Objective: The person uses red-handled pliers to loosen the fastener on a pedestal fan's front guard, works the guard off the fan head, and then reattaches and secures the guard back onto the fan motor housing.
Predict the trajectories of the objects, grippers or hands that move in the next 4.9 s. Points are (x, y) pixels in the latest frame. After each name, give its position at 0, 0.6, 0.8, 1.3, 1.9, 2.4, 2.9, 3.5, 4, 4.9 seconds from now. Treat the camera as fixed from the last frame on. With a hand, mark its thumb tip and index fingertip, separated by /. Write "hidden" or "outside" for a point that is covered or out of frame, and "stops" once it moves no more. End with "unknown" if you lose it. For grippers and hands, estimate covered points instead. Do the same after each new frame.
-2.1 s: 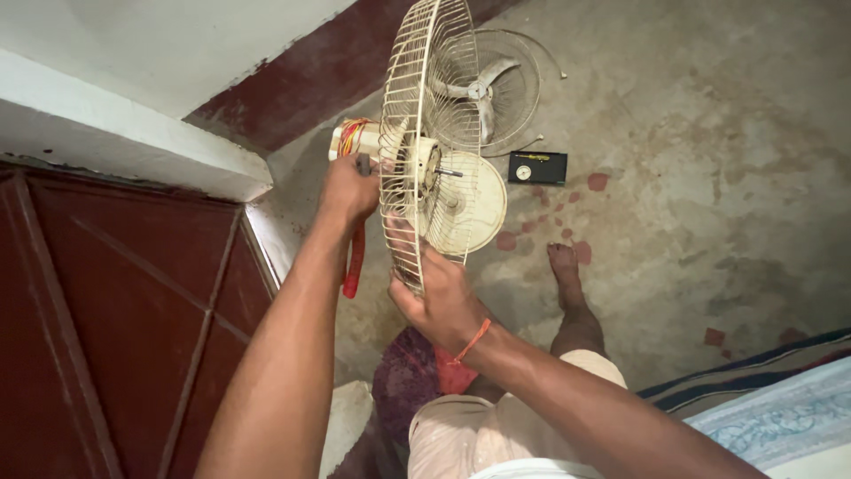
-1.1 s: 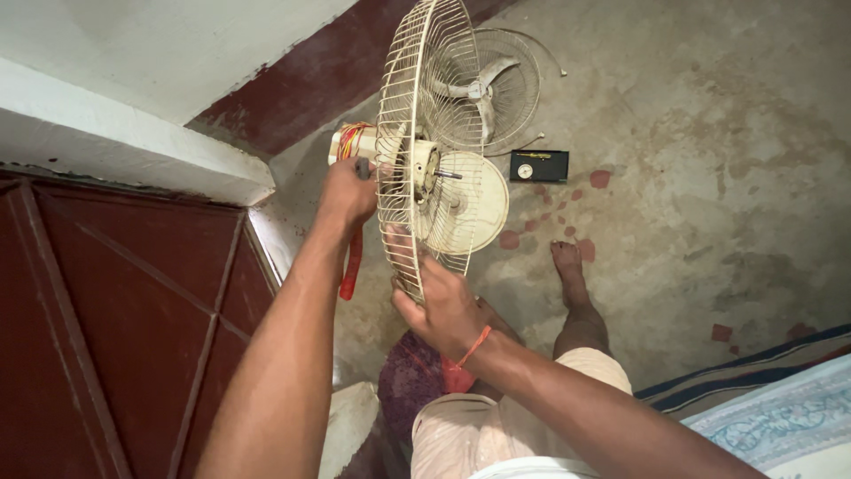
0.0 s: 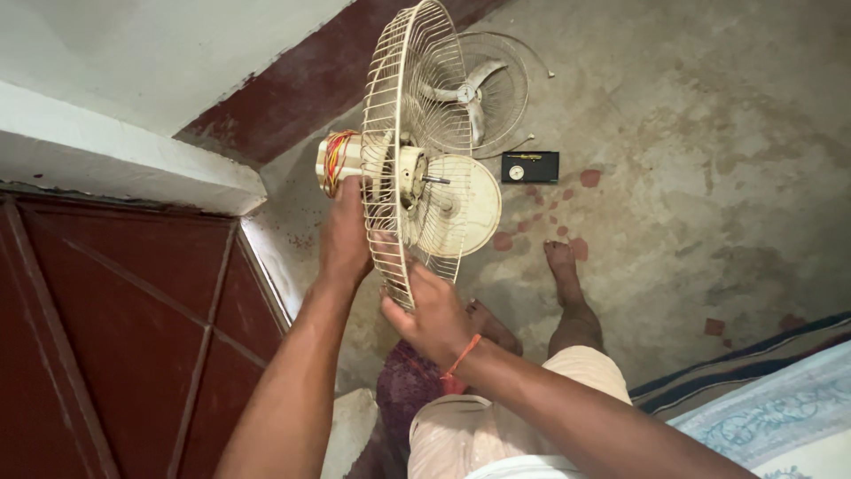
red-handled pliers: hidden (365, 226) (367, 266) (376, 294) (387, 286) (392, 271) (392, 252) (394, 255) (395, 256) (394, 224)
cream wire fan guard: (403, 157) (370, 164) (374, 170) (377, 179) stops
left hand: (368, 197)/(367, 177) (386, 211)/(369, 182) (386, 208)/(372, 184) (373, 225)/(375, 238) (387, 233)/(398, 251) (370, 188)/(378, 174) (388, 189)/(387, 177) (392, 192)/(389, 182) (391, 193)/(388, 182) (402, 205)/(392, 179)
right hand: (384, 297)/(378, 243) (383, 305)/(386, 239) (386, 310)/(394, 240) (420, 365)/(436, 344) (375, 325)/(374, 311) (371, 311)/(376, 279) (367, 294)/(380, 266) (368, 293)/(382, 267) (373, 295)/(384, 267) (361, 261)/(391, 244)

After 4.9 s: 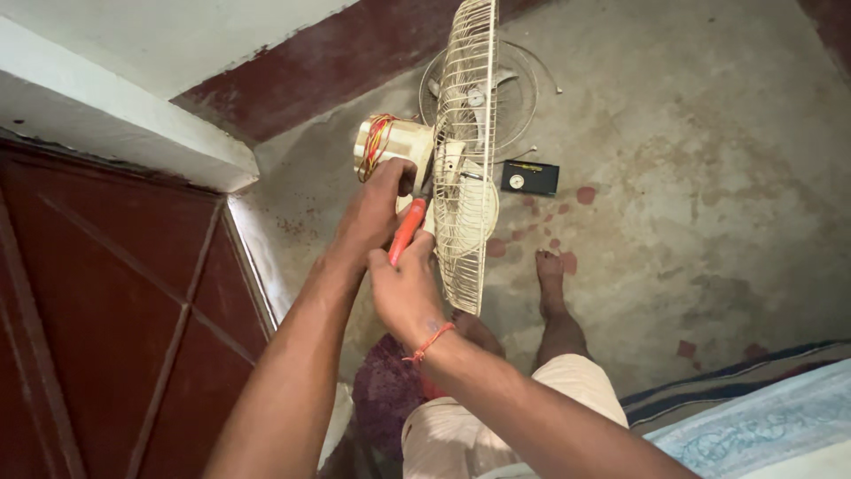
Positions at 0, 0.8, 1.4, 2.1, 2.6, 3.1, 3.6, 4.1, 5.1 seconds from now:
red-handled pliers: (412, 220) (420, 246) (424, 248) (417, 227) (398, 242) (535, 345) (513, 8) (459, 15) (479, 204)
cream wire fan guard: (465, 156) (465, 156) (465, 156) (465, 156) (465, 156) (477, 142) (494, 132) (525, 165) (483, 310)
left hand: (420, 202)/(413, 174) (414, 203)/(406, 172) (418, 203)/(408, 176) (414, 205)/(411, 172) (396, 165)/(395, 160) (499, 161)/(416, 103) (449, 164)/(401, 117) (440, 213)/(413, 168) (430, 292)/(431, 264)
right hand: (376, 254)/(406, 240) (404, 284)/(405, 280) (413, 297)/(411, 269) (382, 253)/(406, 241) (369, 285)/(384, 266) (532, 379)/(516, 343) (513, 73)/(511, 40) (502, 79)/(472, 35) (523, 229)/(482, 222)

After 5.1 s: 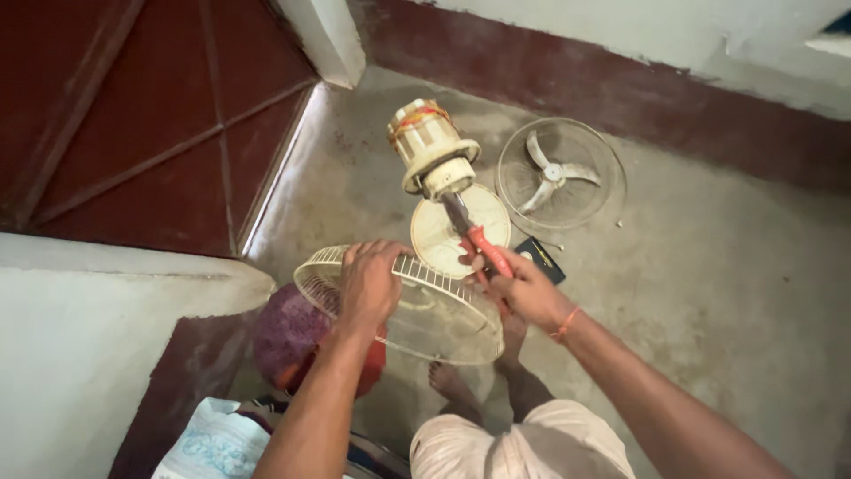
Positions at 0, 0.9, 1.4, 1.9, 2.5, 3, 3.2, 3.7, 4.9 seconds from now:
red-handled pliers: (477, 241) (466, 226) (478, 242) (472, 245) (461, 240) (459, 240) (458, 242) (463, 245) (467, 238)
cream wire fan guard: (402, 303) (386, 259) (388, 233) (386, 225) (389, 233) (381, 236) stops
left hand: (389, 268)/(408, 250) (398, 242)/(423, 170) (394, 228)/(437, 175) (393, 223)/(437, 177) (390, 220)/(436, 175) (385, 218)/(434, 175) (385, 220)/(435, 180) (390, 222)/(435, 184) (378, 220)/(431, 180)
right hand: (490, 285)/(468, 255) (473, 276)/(457, 240) (490, 289)/(481, 257) (478, 293)/(468, 257) (476, 275)/(455, 245) (446, 284)/(453, 273) (442, 290)/(455, 276) (470, 293)/(470, 269) (468, 294)/(456, 283)

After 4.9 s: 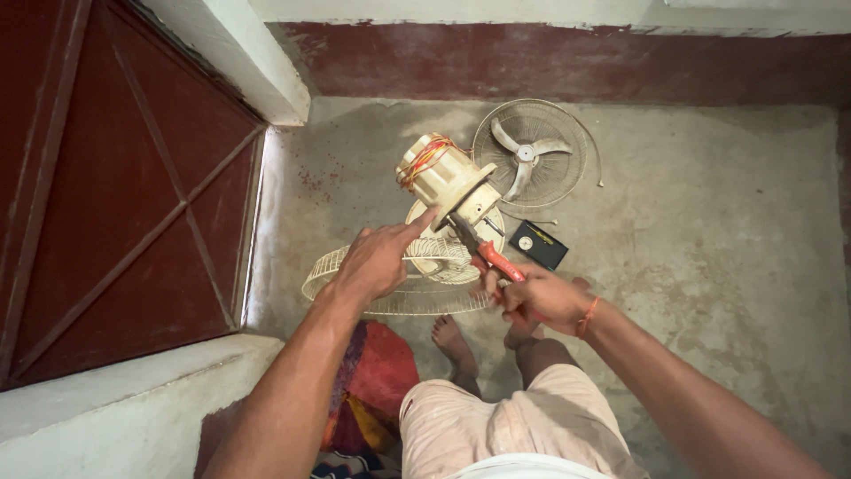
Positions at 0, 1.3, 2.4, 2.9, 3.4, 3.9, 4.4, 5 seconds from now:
red-handled pliers: (487, 253) (481, 252) (492, 267) (483, 260) (483, 262) (482, 260) (486, 250) (572, 271)
cream wire fan guard: (402, 277) (404, 276) (403, 274) (405, 276) (405, 276) (407, 276) (409, 274) (420, 281)
left hand: (391, 260)/(434, 206) (393, 258)/(433, 204) (393, 257)/(434, 205) (391, 257)/(432, 205) (391, 258)/(432, 206) (391, 259)/(432, 206) (393, 258)/(434, 205) (400, 271)/(422, 224)
right hand: (505, 308)/(490, 300) (493, 295)/(479, 292) (524, 320)/(483, 295) (506, 297)/(475, 280) (518, 312)/(471, 275) (500, 303)/(484, 287) (510, 285)/(499, 254) (568, 318)/(563, 278)

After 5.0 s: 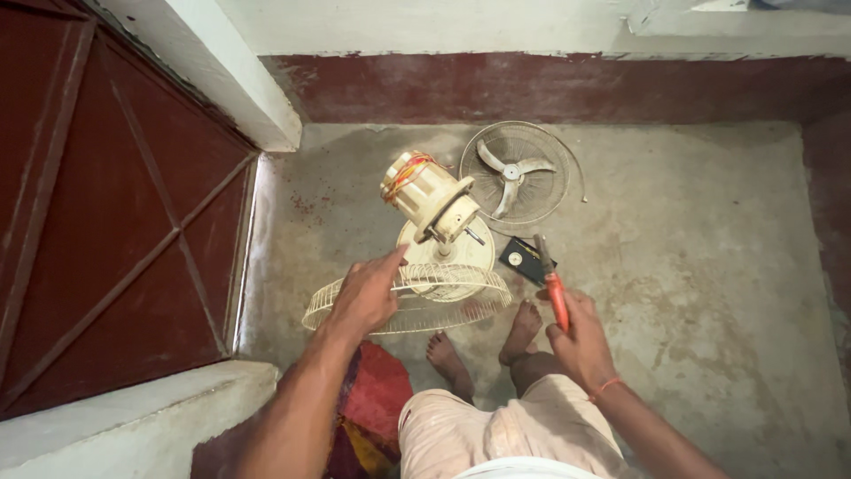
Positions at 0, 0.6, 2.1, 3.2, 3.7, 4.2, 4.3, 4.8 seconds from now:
red-handled pliers: (553, 283) (567, 207) (530, 90) (526, 88) (530, 89) (536, 105) stops
cream wire fan guard: (407, 298) (465, 290) (441, 217) stops
left hand: (387, 289)/(407, 242) (417, 283)/(410, 231) (360, 326)/(349, 301) (373, 325)/(358, 300) (371, 322)/(356, 295) (355, 314)/(340, 284) (357, 316)/(342, 287) (357, 321)/(342, 285)
right hand: (552, 330)/(545, 290) (562, 241)/(558, 221) (523, 133)/(521, 121) (521, 129)/(517, 119) (523, 131)/(523, 123) (525, 144)/(520, 132) stops

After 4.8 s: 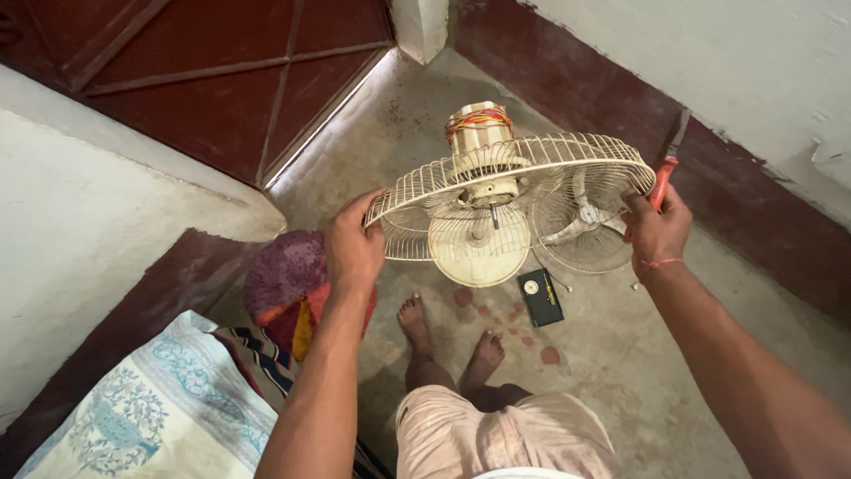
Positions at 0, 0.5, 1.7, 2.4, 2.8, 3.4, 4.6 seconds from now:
red-handled pliers: (669, 164) (681, 174) (582, 222) (679, 237) (659, 161) (660, 172) (685, 170)
cream wire fan guard: (503, 194) (503, 194) (509, 196) (507, 199) (493, 201) (485, 203) (499, 210)
left hand: (371, 224)/(380, 186) (399, 201)/(412, 162) (396, 187)/(427, 147) (392, 192)/(427, 147) (389, 194)/(409, 153) (488, 170)/(510, 167) (375, 239)/(374, 192)
right hand: (627, 191)/(632, 180) (627, 196)/(639, 195) (542, 221)/(568, 204) (618, 239)/(652, 231) (627, 191)/(639, 173) (627, 196)/(642, 176) (630, 194)/(652, 176)

